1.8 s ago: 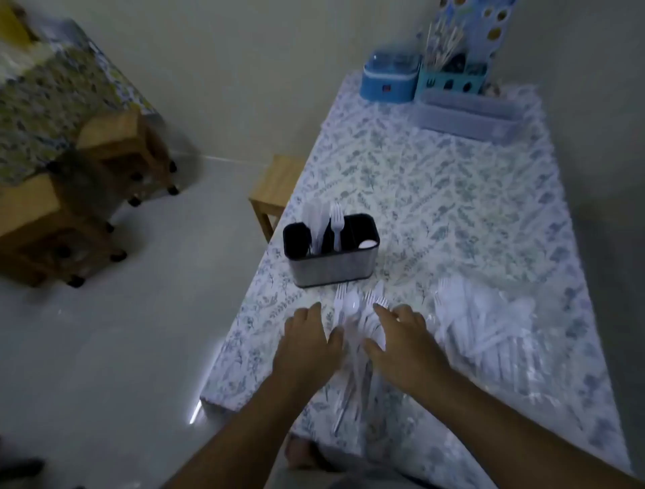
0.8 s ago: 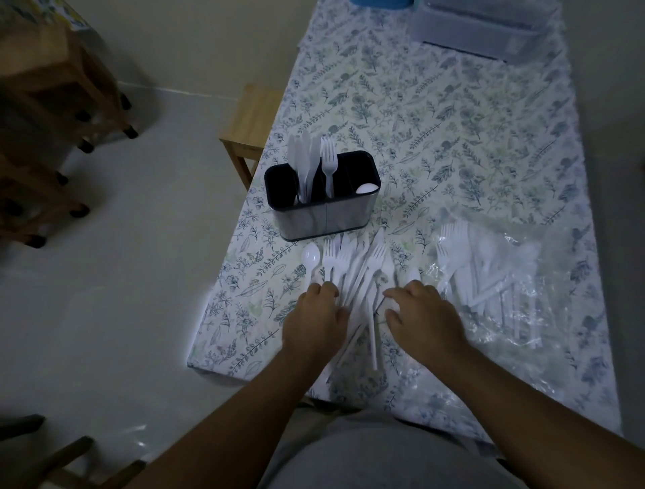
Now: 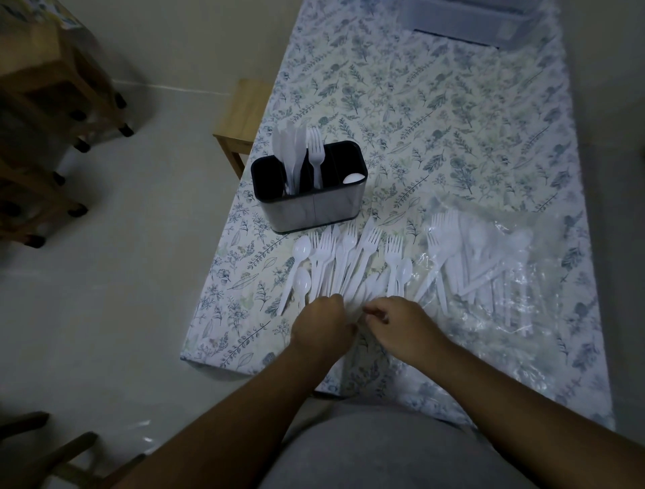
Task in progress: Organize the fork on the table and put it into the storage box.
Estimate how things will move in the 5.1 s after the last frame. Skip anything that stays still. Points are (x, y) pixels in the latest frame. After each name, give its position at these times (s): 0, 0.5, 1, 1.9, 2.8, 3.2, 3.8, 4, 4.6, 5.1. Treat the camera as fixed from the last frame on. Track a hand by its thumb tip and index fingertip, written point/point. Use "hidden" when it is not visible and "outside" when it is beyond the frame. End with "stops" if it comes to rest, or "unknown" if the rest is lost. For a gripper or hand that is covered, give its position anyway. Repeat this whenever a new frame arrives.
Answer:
bunch of white plastic knives: (358, 292) (357, 299) (386, 321) (388, 321) (398, 313) (400, 317) (406, 318) (405, 318) (409, 319) (401, 313)
left hand: (355, 317)/(339, 310) (357, 328)/(351, 337) (344, 325)/(338, 330) (360, 335)/(358, 335) (332, 297)/(328, 295) (353, 297)/(335, 304) (341, 312)/(335, 321) (331, 298)/(327, 305) (340, 299)/(334, 302) (350, 305)/(338, 296)
right hand: (370, 315)/(361, 305) (358, 308)/(362, 321) (372, 315)/(367, 306) (366, 306)/(367, 308) (380, 299)/(369, 307) (377, 292)/(371, 307) (377, 300)/(378, 306) (375, 305)/(377, 311) (381, 309)/(383, 315) (386, 304)/(379, 305)

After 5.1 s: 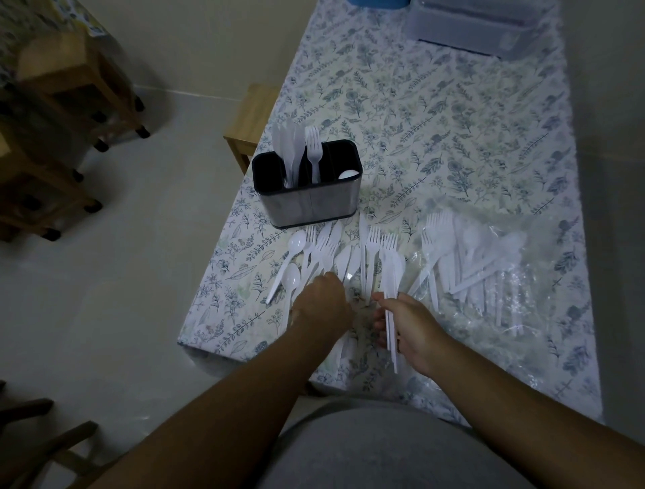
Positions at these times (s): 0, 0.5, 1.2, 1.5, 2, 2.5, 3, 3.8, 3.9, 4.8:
bunch of white plastic knives: (391, 308) (385, 309) (412, 308) (409, 308) (392, 308) (383, 309) (386, 303) (393, 307) (394, 307) (428, 309)
bunch of white plastic forks: (331, 258) (331, 258) (331, 258) (331, 258) (331, 258) (345, 265) (361, 274) (361, 274) (361, 274) (356, 277)
left hand: (342, 298)/(332, 289) (340, 298)/(331, 308) (364, 278)/(355, 285) (353, 278)/(343, 285) (363, 313)/(361, 331) (361, 316)/(344, 275) (323, 278)/(307, 265) (319, 283)/(318, 285) (324, 288)/(319, 293) (389, 331)/(388, 287)
right hand: (377, 297)/(371, 299) (368, 300)/(365, 304) (398, 302)/(394, 303) (386, 297)/(393, 302) (361, 292)/(362, 304) (364, 302)/(370, 317) (362, 288)/(364, 305) (365, 292)/(366, 304) (367, 295)/(371, 306) (399, 304)/(398, 307)

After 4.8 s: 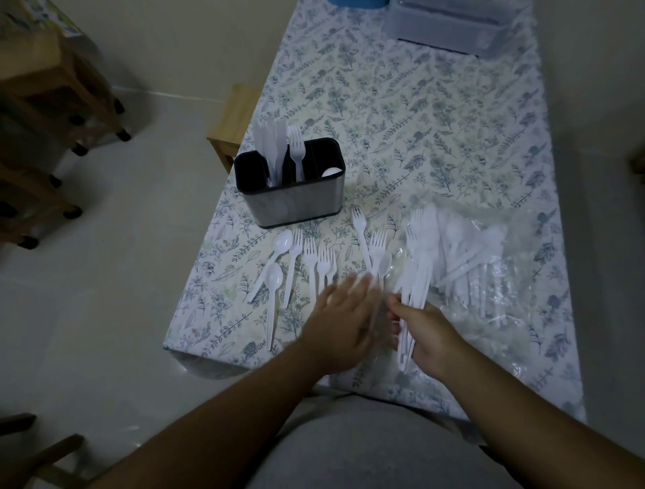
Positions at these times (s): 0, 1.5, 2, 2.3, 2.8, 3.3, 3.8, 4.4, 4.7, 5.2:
bunch of white plastic knives: (414, 302) (401, 275) (358, 228) (325, 239) (286, 187) (269, 135) (273, 155) stops
bunch of white plastic forks: (343, 274) (313, 258) (293, 254) (293, 254) (293, 254) (293, 254) (293, 254) (317, 251) (311, 258) (300, 271)
left hand: (377, 326)/(374, 283) (335, 275)/(336, 262) (313, 250)/(324, 244) (324, 254)/(340, 250) (282, 190)/(287, 205) (254, 147)/(252, 166) (268, 234)/(269, 234) (307, 280)/(300, 288) (319, 275)/(301, 292) (289, 287)/(289, 295)
right hand: (386, 299)/(385, 303) (375, 267)/(374, 273) (333, 244)/(332, 239) (336, 242)/(321, 252) (287, 185)/(274, 191) (271, 144)/(275, 160) (318, 206)/(315, 194) (326, 280)/(322, 278) (334, 290)/(326, 286) (312, 280)/(319, 273)

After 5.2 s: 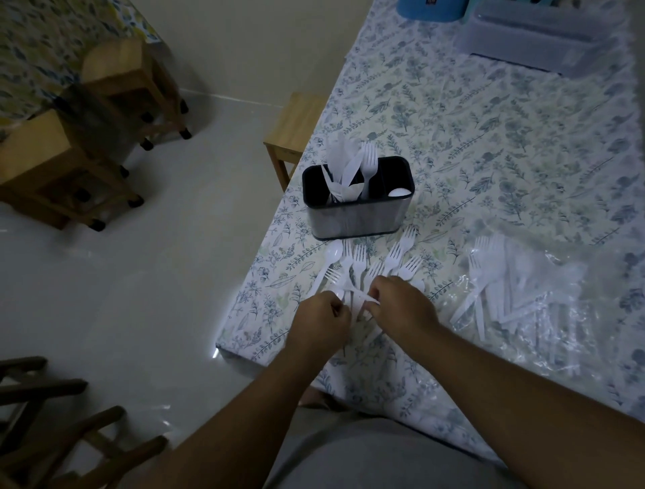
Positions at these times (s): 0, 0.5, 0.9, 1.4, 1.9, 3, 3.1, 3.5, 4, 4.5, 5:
bunch of white plastic forks: (358, 290) (420, 290) (421, 296) (424, 314) (418, 314) (425, 319) (425, 320) (423, 319) (419, 317) (424, 329) (444, 335)
white plastic spoon: (399, 302) (399, 302) (412, 307) (429, 313) (423, 312) (436, 319) (435, 319) (438, 323) (430, 323) (436, 309) (444, 307)
left hand: (343, 304)/(342, 312) (356, 310)/(348, 318) (401, 316)/(403, 319) (357, 297)/(350, 301) (401, 320)/(385, 324) (375, 311)/(375, 288) (398, 327)/(404, 306) (419, 326)/(418, 331) (416, 333)/(409, 313) (412, 326)/(419, 324) (387, 283)/(386, 287)
right hand: (365, 299)/(372, 293) (417, 306)/(413, 308) (396, 297)/(382, 299) (411, 309)/(403, 315) (407, 312)/(391, 312) (424, 309)/(402, 314) (423, 309)/(400, 313) (422, 306)/(400, 315) (419, 306)/(399, 309) (419, 313)/(400, 317) (434, 314)/(417, 316)

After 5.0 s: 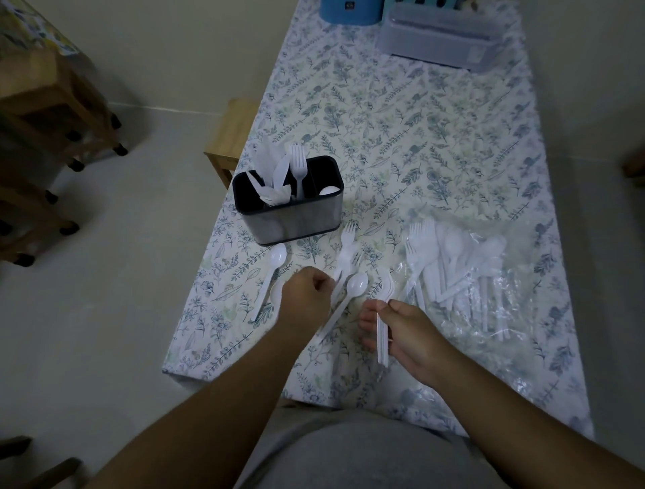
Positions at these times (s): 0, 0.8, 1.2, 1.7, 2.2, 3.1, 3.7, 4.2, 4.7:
bunch of white plastic forks: (383, 321) (379, 313) (381, 315) (379, 307) (377, 298) (388, 305) (361, 287) (332, 218) (304, 150)
left hand: (331, 279)/(331, 283) (353, 294)/(349, 294) (332, 305)/(324, 298) (334, 296)/(327, 296) (368, 319)/(375, 299) (324, 261)/(330, 254) (355, 287)/(357, 281) (329, 207)/(333, 199) (296, 159)/(300, 150)
right hand: (377, 303)/(361, 307) (374, 300)/(360, 304) (372, 304)/(361, 305) (372, 300)/(359, 300) (373, 292)/(359, 291) (379, 297)/(369, 295) (356, 294)/(349, 304) (333, 218)/(318, 226) (304, 158)/(295, 159)

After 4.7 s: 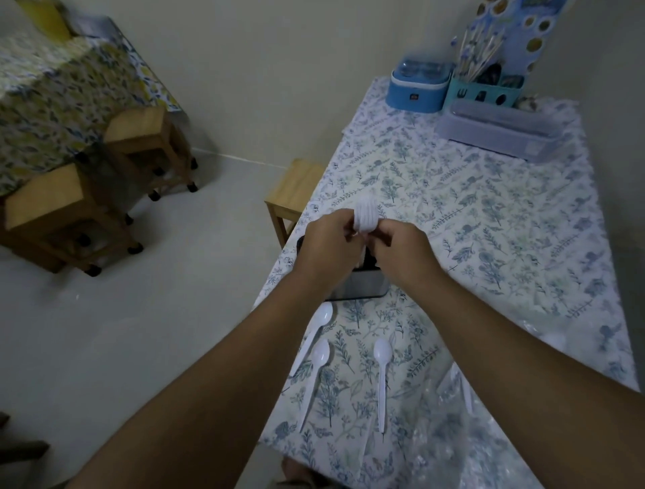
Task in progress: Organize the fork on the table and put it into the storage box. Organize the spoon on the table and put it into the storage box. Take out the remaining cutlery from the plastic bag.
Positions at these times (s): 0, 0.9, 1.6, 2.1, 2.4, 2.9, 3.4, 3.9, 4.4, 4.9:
bunch of white plastic forks: (366, 224) (353, 242) stops
white plastic spoon: (312, 335) (365, 352) (417, 388) (438, 397) (417, 379) (405, 336) (396, 188) (377, 228) stops
white plastic spoon: (314, 377) (314, 377) (417, 392) (443, 400) (421, 382) (408, 339) (399, 188) (391, 223) (384, 251) (384, 251)
white plastic spoon: (383, 378) (383, 378) (383, 381) (402, 381) (421, 383) (408, 338) (397, 188) (377, 228) stops
clear plastic bag of cutlery: (499, 388) (499, 388) (499, 388) (499, 388) (499, 388) (499, 388) (499, 388) (499, 388) (561, 408) (566, 417)
left hand: (361, 235)/(365, 227) (342, 380)/(335, 387) (382, 375)/(383, 376) (396, 379)/(396, 367) (409, 383)/(419, 367) (404, 347)/(415, 331) (390, 178)/(400, 171) (408, 269)/(415, 257) (450, 422)/(473, 389) (413, 460)/(426, 421)
right hand: (367, 233)/(359, 233) (360, 345)/(359, 337) (415, 375)/(406, 367) (437, 379)/(426, 371) (422, 367)/(406, 363) (413, 337)/(401, 320) (393, 193)/(408, 176) (432, 290)/(427, 281) outside/(498, 469) (441, 456)/(447, 450)

